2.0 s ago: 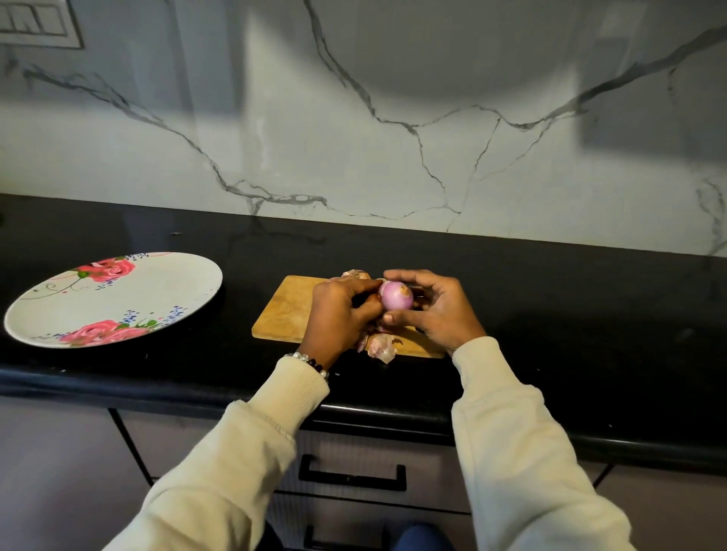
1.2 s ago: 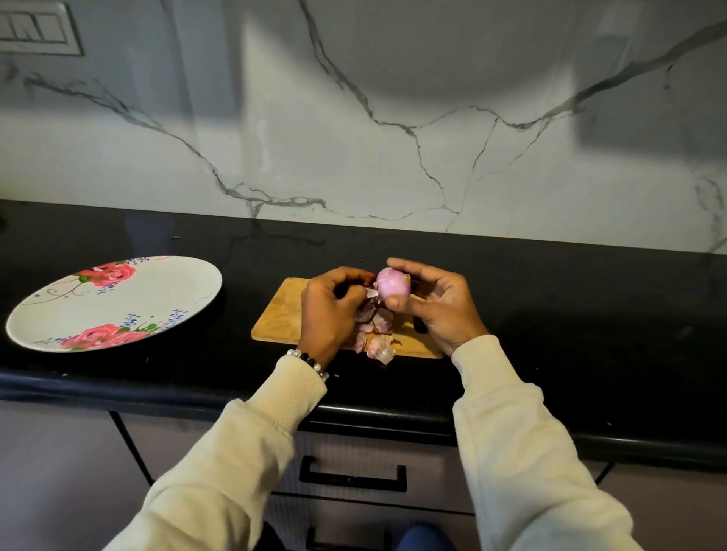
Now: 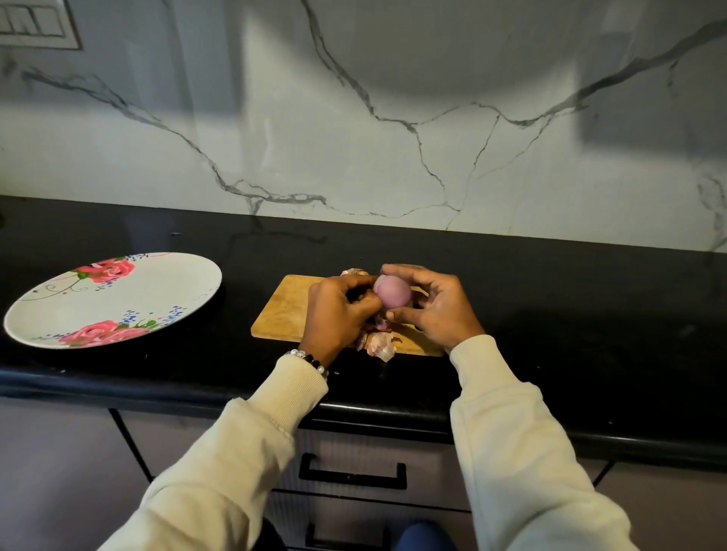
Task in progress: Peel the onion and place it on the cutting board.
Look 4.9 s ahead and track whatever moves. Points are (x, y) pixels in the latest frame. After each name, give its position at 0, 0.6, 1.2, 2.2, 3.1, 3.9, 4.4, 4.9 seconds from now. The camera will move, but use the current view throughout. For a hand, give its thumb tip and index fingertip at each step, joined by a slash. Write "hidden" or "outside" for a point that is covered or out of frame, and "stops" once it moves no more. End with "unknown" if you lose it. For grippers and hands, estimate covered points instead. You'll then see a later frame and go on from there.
pink peeled onion: (392, 291) (392, 289) (409, 274) (390, 294) (396, 287) (390, 300) (388, 300) (399, 280)
left hand: (379, 294)/(378, 272) (368, 295)/(374, 276) (362, 285)/(371, 272) (370, 292)/(372, 275) (363, 273)/(366, 269) (369, 293)/(372, 288) (363, 287)/(367, 280) (359, 276)/(362, 274)
right hand: (387, 313)/(384, 270) (387, 314)/(387, 267) (401, 291)/(409, 256) (387, 314)/(383, 272) (389, 310)/(391, 265) (384, 325)/(378, 281) (384, 324)/(377, 281) (393, 304)/(397, 260)

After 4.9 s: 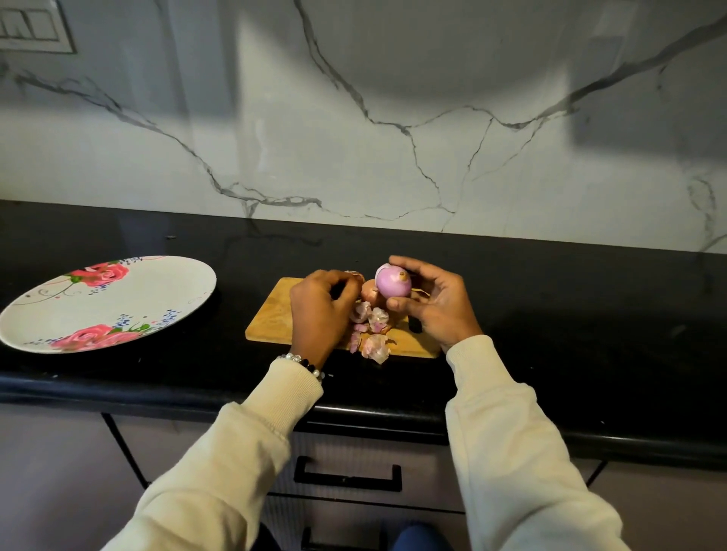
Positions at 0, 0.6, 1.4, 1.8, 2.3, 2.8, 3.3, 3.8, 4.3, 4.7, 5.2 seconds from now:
pink peeled onion: (393, 282) (385, 295) (386, 301) (386, 300) (394, 284) (391, 285) (390, 289) (388, 290) (388, 285) (393, 276) (407, 265)
left hand: (354, 278)/(357, 276) (366, 283)/(370, 275) (369, 296)/(371, 283) (360, 293)/(364, 282) (336, 275)/(346, 270) (371, 284)/(373, 270) (369, 289)/(376, 280) (363, 287)/(367, 282) (357, 288)/(369, 293) (351, 280)/(361, 282) (350, 280)/(348, 265)
right hand: (388, 306)/(392, 262) (385, 316)/(376, 275) (383, 321)/(374, 281) (383, 319)/(376, 279) (390, 307)/(390, 263) (385, 307)/(390, 267) (383, 311)/(388, 273) (378, 313)/(386, 272) (379, 309)/(385, 266) (384, 296)/(393, 256) (412, 272)/(408, 252)

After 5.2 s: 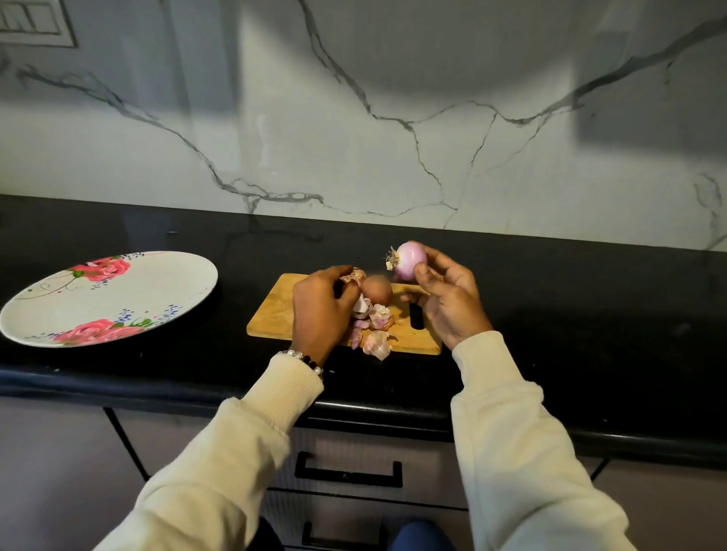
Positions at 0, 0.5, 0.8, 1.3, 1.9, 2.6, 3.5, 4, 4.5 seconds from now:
pink peeled onion: (409, 261) (392, 279) (389, 286) (389, 283) (413, 271) (396, 288) (392, 287) stops
left hand: (352, 277)/(350, 261) (375, 283)/(376, 263) (364, 284)/(368, 273) (362, 280)/(368, 281) (356, 274)/(361, 272) (375, 290)/(379, 279) (367, 289)/(374, 298) (368, 283)/(374, 298) (368, 280)/(374, 287)
right hand: (413, 268)/(409, 248) (387, 302)/(390, 261) (382, 301)/(387, 266) (391, 287)/(389, 262) (427, 258)/(408, 258) (401, 269)/(385, 282) (395, 279)/(382, 276) (400, 274)/(383, 273) (389, 280)/(390, 263)

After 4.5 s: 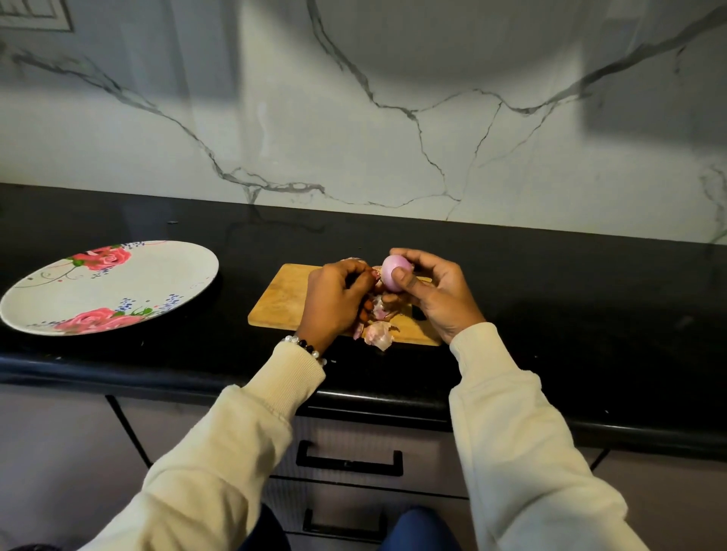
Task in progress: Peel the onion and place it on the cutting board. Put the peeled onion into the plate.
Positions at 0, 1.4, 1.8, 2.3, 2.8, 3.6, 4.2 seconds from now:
pink peeled onion: (396, 273) (399, 270) (394, 271) (399, 263) (412, 262) (414, 267) (257, 232)
left hand: (370, 270)/(376, 278) (363, 266)/(365, 261) (372, 276)/(371, 277) (356, 268)/(353, 274) (359, 272)/(349, 266) (360, 251)/(357, 259) (186, 244)/(197, 231)
right hand: (391, 271)/(392, 254) (397, 273)/(395, 249) (393, 275)/(389, 248) (398, 271)/(395, 244) (410, 266)/(409, 242) (402, 281)/(412, 249) (248, 230)/(262, 220)

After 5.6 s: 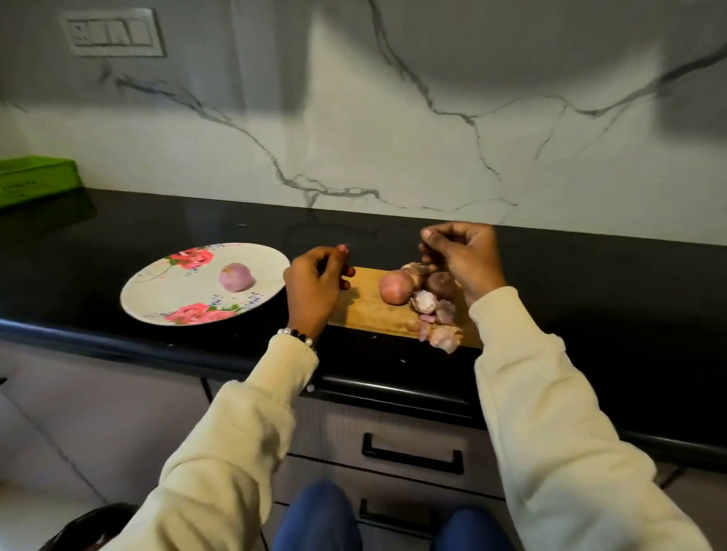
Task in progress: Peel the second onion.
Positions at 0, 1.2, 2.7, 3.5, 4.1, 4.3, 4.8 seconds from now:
brown unpeeled onion: (442, 284) (455, 273) (446, 272) (447, 269) (453, 260) (452, 260) (445, 270)
left hand: (340, 248)/(348, 259) (431, 268)/(435, 253) (435, 264)/(434, 267) (433, 269)/(427, 268) (428, 261)/(426, 261) (438, 262)/(435, 245) (432, 280)/(435, 265)
right hand: (426, 235)/(422, 239) (463, 261)/(447, 260) (434, 291)/(439, 254) (434, 287)/(440, 249) (442, 281)/(452, 243) (441, 284)/(453, 244) (440, 292)/(444, 255)

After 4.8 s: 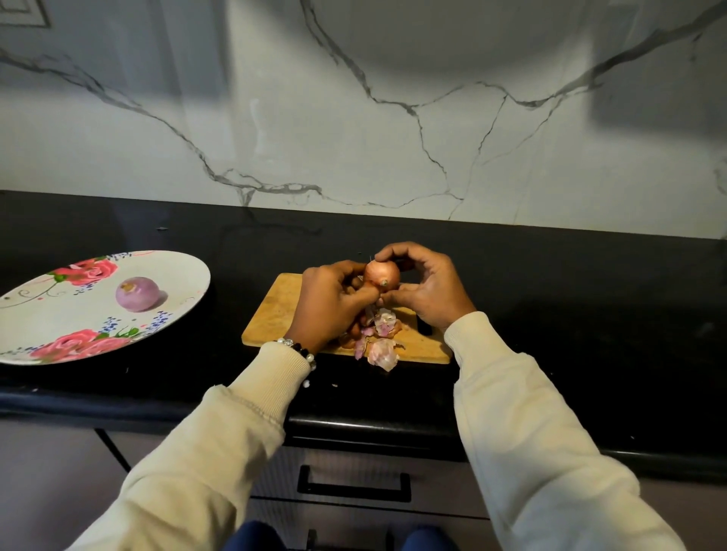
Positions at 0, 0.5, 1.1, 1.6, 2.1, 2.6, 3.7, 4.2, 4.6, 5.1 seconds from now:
left hand: (368, 287)/(371, 269) (362, 263)/(367, 250) (356, 269)/(358, 263) (365, 271)/(369, 258) (372, 281)/(371, 270) (369, 275)/(358, 273) (368, 273)/(368, 265) (356, 267)/(356, 265) (368, 269)/(369, 257) (369, 272)/(361, 270)

